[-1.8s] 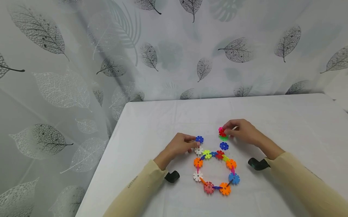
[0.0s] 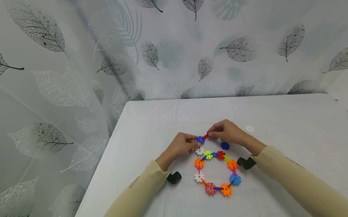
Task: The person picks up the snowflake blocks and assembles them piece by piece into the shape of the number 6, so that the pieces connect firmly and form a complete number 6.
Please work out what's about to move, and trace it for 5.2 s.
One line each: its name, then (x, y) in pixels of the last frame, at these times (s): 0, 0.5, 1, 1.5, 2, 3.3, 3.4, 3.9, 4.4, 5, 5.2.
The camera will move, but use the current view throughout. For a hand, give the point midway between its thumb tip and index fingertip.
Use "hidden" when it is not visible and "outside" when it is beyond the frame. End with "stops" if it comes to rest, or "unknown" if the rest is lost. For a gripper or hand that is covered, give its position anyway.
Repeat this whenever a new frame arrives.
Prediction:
pink snowflake block: (223, 129) (223, 129) (223, 129) (223, 129) (223, 129) (223, 129) (223, 130) (223, 131) (222, 131) (216, 133) (214, 134)
right hand: (210, 135) (210, 135) (210, 135) (209, 137) (211, 132) (227, 126) (226, 128) (226, 131) (225, 131) (219, 132) (217, 132)

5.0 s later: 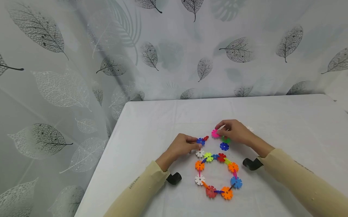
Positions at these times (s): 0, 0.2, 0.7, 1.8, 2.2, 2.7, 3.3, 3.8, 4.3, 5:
pink snowflake block: (215, 134) (214, 134) (212, 136) (211, 138) stops
right hand: (219, 132) (217, 132) (215, 134) (215, 136) (214, 136) (214, 135) (213, 135) (213, 136) (219, 127) (232, 120)

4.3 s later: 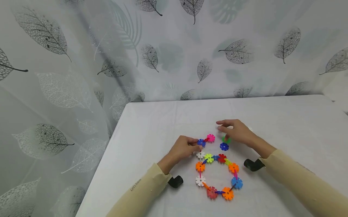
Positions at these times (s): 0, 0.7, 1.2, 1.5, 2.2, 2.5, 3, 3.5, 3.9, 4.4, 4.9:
green snowflake block: (226, 140) (226, 140) (226, 140) (225, 139) (225, 140) (223, 139) (218, 138) (216, 138) (214, 137) stops
left hand: (202, 145) (202, 145) (202, 144) (202, 143) (204, 142) (204, 142) (204, 140) stops
right hand: (219, 127) (231, 120) (228, 134) (227, 138) (228, 139) (226, 138) (223, 137) (220, 137) stops

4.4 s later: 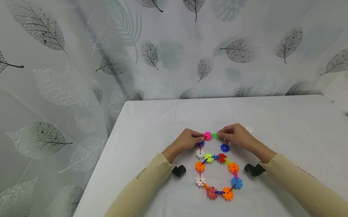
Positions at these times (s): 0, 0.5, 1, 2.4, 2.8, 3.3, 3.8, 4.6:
dark blue snowflake block: (225, 148) (225, 148) (225, 148) (225, 148) (225, 149) (225, 149) (224, 143) (222, 137)
right hand: (219, 135) (218, 135) (218, 135) (229, 140) (227, 149) (227, 147) (226, 141) (227, 135)

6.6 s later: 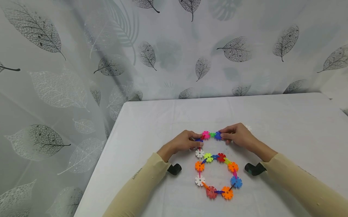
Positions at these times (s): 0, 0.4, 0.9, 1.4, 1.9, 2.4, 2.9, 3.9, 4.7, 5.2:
white snowflake block: (248, 128) (248, 128) (248, 128) (248, 128) (248, 128) (246, 128) (247, 128) (239, 130) (226, 135) (225, 136)
right hand: (222, 134) (221, 135) (222, 132) (240, 116) (251, 116) (251, 126) (250, 129) (243, 131) (230, 135) (229, 136)

